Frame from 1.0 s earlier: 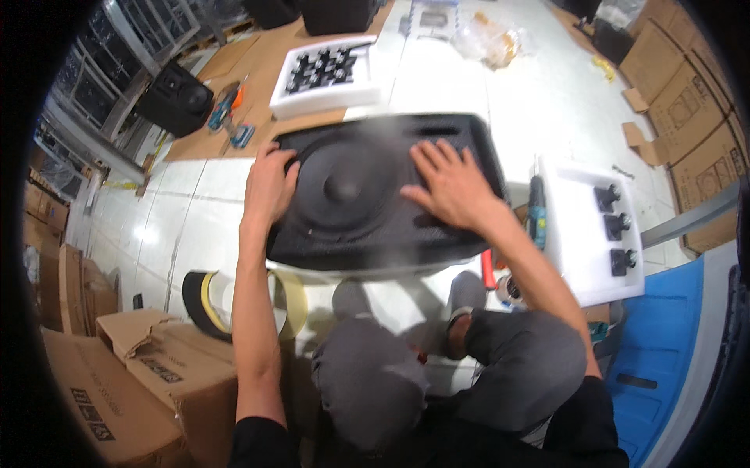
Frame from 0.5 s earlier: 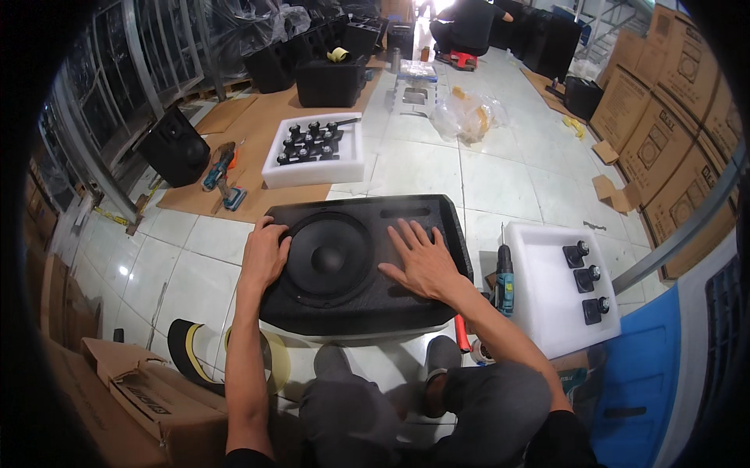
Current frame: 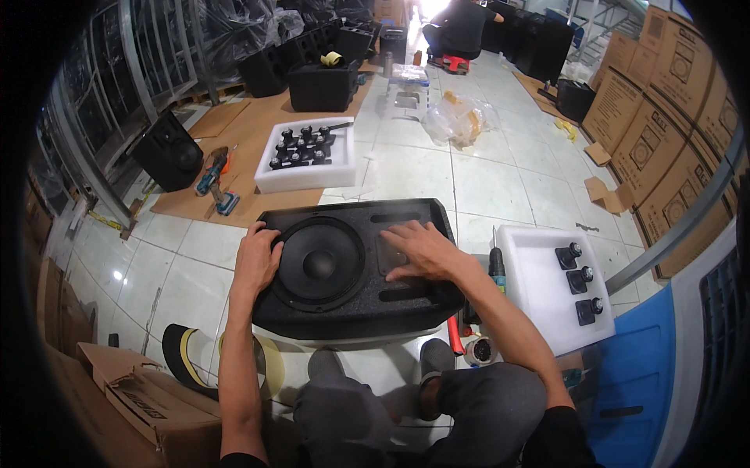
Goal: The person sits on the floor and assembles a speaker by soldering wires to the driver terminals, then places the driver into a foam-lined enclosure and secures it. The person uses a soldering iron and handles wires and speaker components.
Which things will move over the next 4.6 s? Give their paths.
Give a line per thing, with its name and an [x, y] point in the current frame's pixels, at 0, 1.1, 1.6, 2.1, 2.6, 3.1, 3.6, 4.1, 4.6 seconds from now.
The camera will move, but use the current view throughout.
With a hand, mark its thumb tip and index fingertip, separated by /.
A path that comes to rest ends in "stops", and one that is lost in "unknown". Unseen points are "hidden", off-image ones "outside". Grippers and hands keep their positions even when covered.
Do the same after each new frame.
right hand: [389, 280]/[385, 233] [395, 279]/[385, 237] [393, 281]/[386, 237] [390, 273]/[389, 234] [360, 178]/[388, 135] [413, 167]/[436, 151] [372, 215]/[401, 183] [433, 197]/[461, 191] [414, 237]/[442, 219]

